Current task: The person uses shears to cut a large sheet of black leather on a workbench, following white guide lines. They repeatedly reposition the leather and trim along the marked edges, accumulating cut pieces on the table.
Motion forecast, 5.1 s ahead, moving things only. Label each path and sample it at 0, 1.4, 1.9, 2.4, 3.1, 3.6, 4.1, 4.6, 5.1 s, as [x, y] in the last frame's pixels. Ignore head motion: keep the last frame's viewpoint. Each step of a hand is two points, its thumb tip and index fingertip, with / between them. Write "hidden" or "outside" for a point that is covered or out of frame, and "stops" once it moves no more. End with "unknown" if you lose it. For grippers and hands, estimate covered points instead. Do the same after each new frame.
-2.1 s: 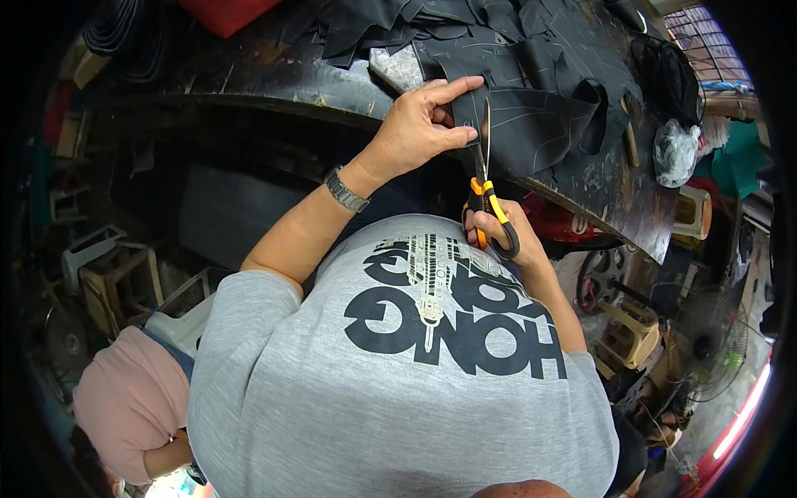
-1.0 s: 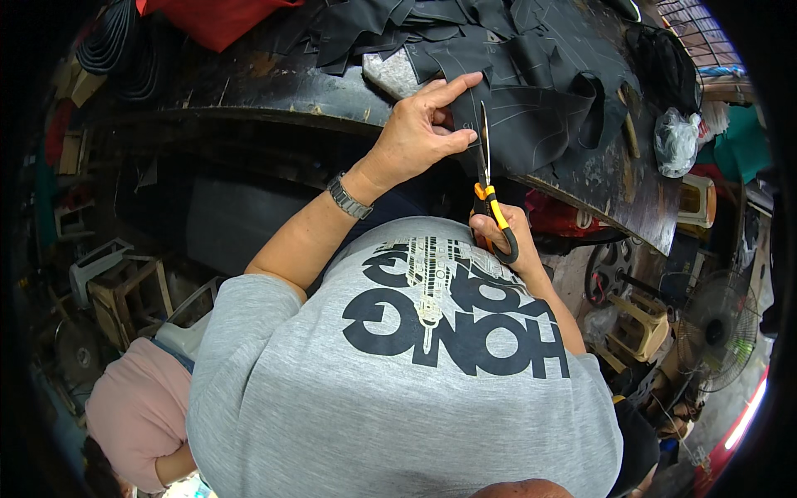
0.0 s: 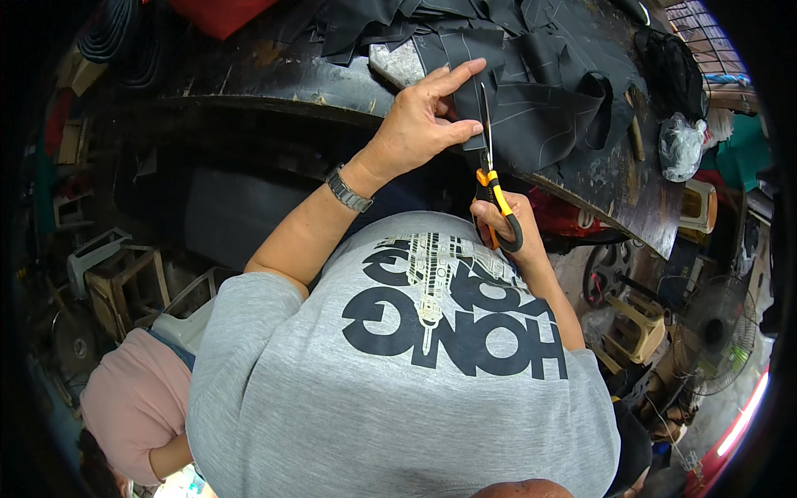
yellow and black shears: [489, 172] [493, 151] [491, 152] [491, 137] [489, 136] [497, 167] [493, 172] stops
narrow black leather strip: [468, 110] [473, 126] [472, 127] [472, 129] [469, 124] [449, 123] [447, 132] stops
left hand: [482, 131]/[484, 66] [476, 116]/[475, 66] [476, 116]/[469, 60] [477, 126]/[470, 73] [473, 119]/[473, 77] [442, 129]/[465, 114] [434, 141]/[457, 127] stops
right hand: [467, 201]/[479, 219] [471, 181]/[477, 199] [463, 181]/[477, 199] [472, 167]/[479, 187] [466, 165]/[478, 185] [488, 207]/[500, 212] [489, 207]/[494, 218] [480, 208]/[496, 217] [475, 211]/[492, 222]

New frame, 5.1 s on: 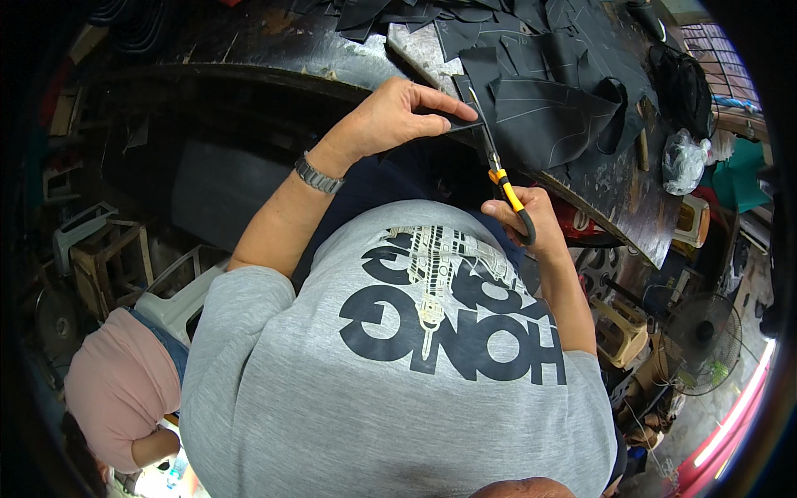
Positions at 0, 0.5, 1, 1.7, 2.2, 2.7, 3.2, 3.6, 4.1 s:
yellow and black shears: [497, 169] [549, 140] [603, 117] [610, 113] [616, 114] [618, 115] [620, 117] [617, 119] [613, 114]
narrow black leather strip: [458, 123] outside outside hidden hidden hidden hidden hidden hidden
left hand: [446, 126]/[468, 116] outside outside [440, 25]/outside [444, 27]/outside [443, 23]/outside [428, 10]/outside [413, 15]/outside [519, 111]/[534, 90]
right hand: [481, 204]/[496, 217] [511, 163]/[520, 166] [573, 108]/[576, 117] [578, 104]/[577, 110] [587, 105]/[585, 103] [589, 107]/[586, 106] [593, 107]/[588, 110] [588, 108]/[588, 108] [581, 105]/[578, 111]

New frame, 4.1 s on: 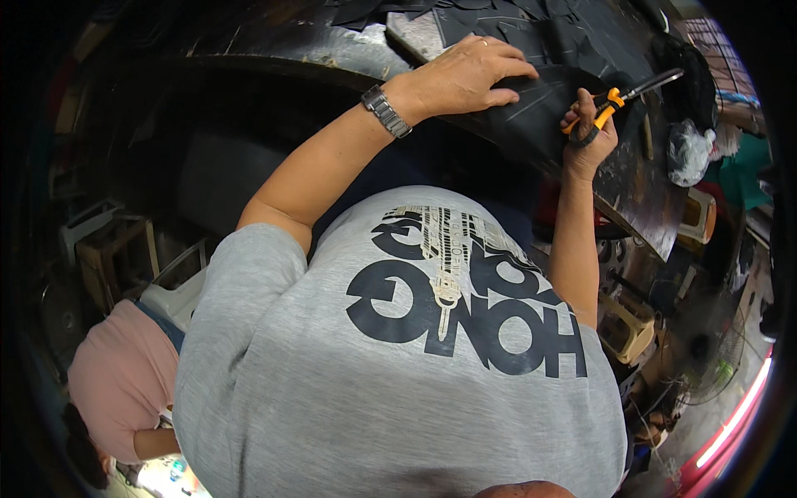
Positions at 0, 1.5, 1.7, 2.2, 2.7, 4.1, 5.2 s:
yellow and black shears: [614, 100] [590, 118] [614, 111] [606, 108] [616, 111] [601, 111] [514, 178]
large marked black leather sheet: [554, 87] [533, 112] [541, 55] [552, 50] [567, 49] stops
left hand: [518, 96]/[534, 75] [538, 94]/[560, 78] [523, 14]/outside [519, 69]/[529, 39] [566, 55]/[580, 20] [528, 83]/[548, 44] [524, 78]/[539, 28]
right hand: [581, 90]/[579, 97] [576, 88]/[573, 99] [576, 97]/[579, 109] [574, 97]/[573, 104] [589, 102]/[581, 103] [567, 110]/[566, 115] [499, 209]/[498, 212]

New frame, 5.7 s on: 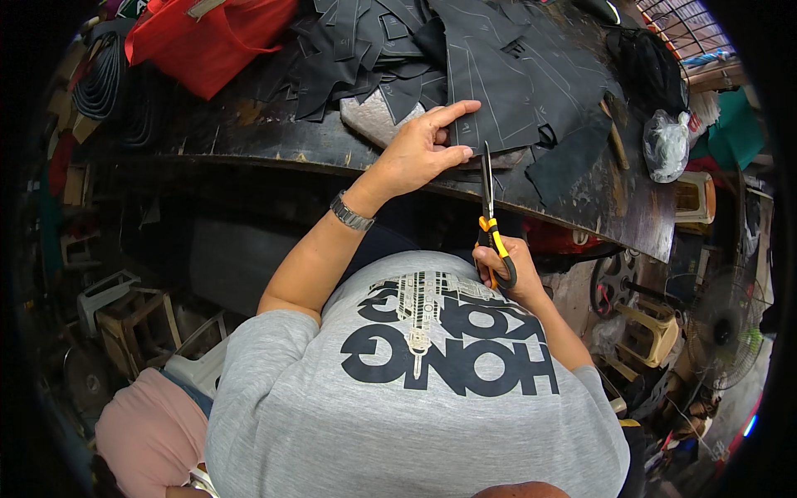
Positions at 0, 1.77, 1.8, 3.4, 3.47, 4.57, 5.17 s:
yellow and black shears: [488, 219] [478, 214] [478, 210] [495, 214] [497, 213] [510, 185] [512, 183]
large marked black leather sheet: [513, 87] [512, 91] [512, 87] [529, 92] [530, 92] [502, 66] [508, 68]
left hand: [465, 154]/[473, 107] [461, 144]/[464, 99] [461, 143]/[465, 98] [493, 128]/[508, 115] [498, 126]/[515, 114] [518, 121]/[502, 69] [531, 133]/[511, 75]
right hand: [474, 248]/[477, 260] [457, 237]/[462, 252] [457, 235]/[462, 250] [469, 239]/[476, 248] [473, 237]/[478, 246] [486, 206]/[474, 212] [482, 201]/[477, 209]

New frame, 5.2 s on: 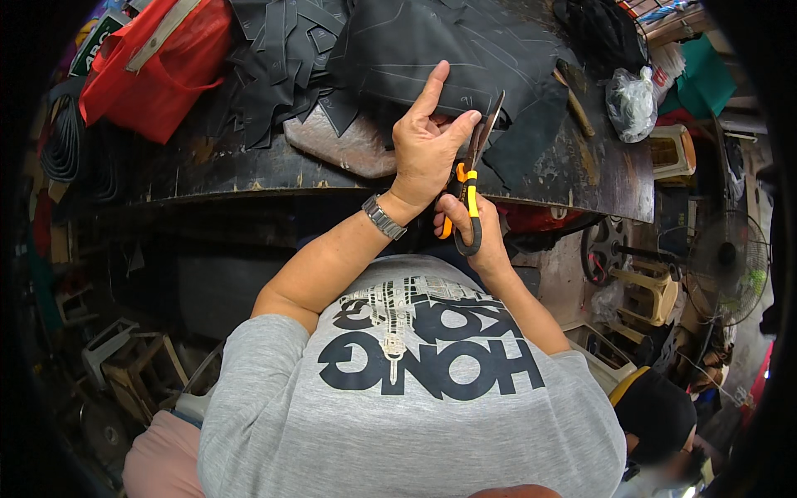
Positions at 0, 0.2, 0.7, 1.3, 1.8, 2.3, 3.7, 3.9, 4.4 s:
yellow and black shears: [470, 172] [472, 171] [474, 173] [469, 176] [480, 201] [439, 211] [435, 201] stops
large marked black leather sheet: [442, 56] [444, 59] [446, 61] [442, 63] [467, 79] [453, 85] stops
left hand: [478, 118]/[447, 62] [482, 121]/[452, 66] [484, 125]/[452, 69] [480, 123]/[445, 70] [452, 151]/[456, 90] [414, 149]/[411, 99] [415, 153]/[415, 95] stops
right hand: [440, 196]/[439, 205] [444, 193]/[440, 204] [451, 196]/[441, 206] [444, 197]/[441, 214] [485, 229]/[473, 247] [432, 239]/[437, 256] [420, 229]/[425, 240] [420, 228]/[427, 243] [417, 232]/[429, 247]

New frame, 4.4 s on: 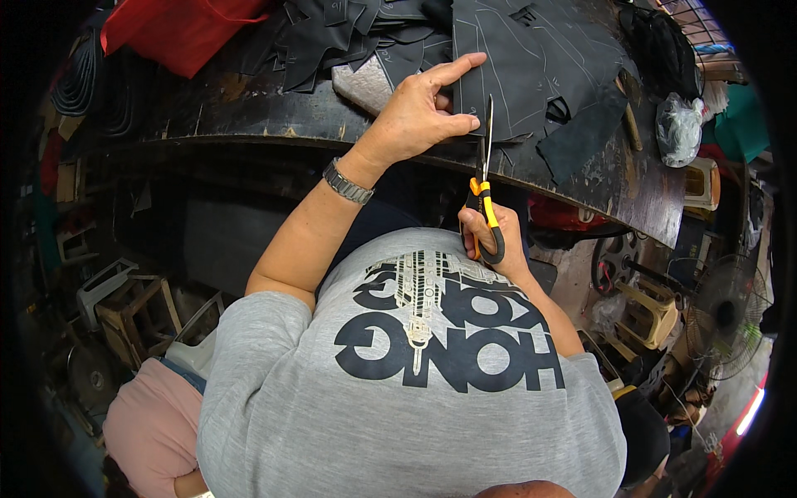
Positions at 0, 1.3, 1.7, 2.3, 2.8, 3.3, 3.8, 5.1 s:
yellow and black shears: [482, 184] [487, 173] [484, 174] [488, 163] [487, 167] [494, 150] stops
left hand: [474, 125]/[482, 61] [477, 126]/[480, 57] [477, 125]/[481, 59] [476, 121]/[469, 46] [476, 122]/[468, 47] [477, 106]/[474, 39] [474, 112]/[471, 41] [457, 84]/[468, 44]
right hand: [457, 209]/[464, 227] [461, 199]/[470, 218] [459, 201]/[468, 220] [466, 190]/[473, 210] [460, 193]/[475, 215] [472, 177]/[475, 200] [464, 180]/[473, 202] [487, 184]/[489, 203]

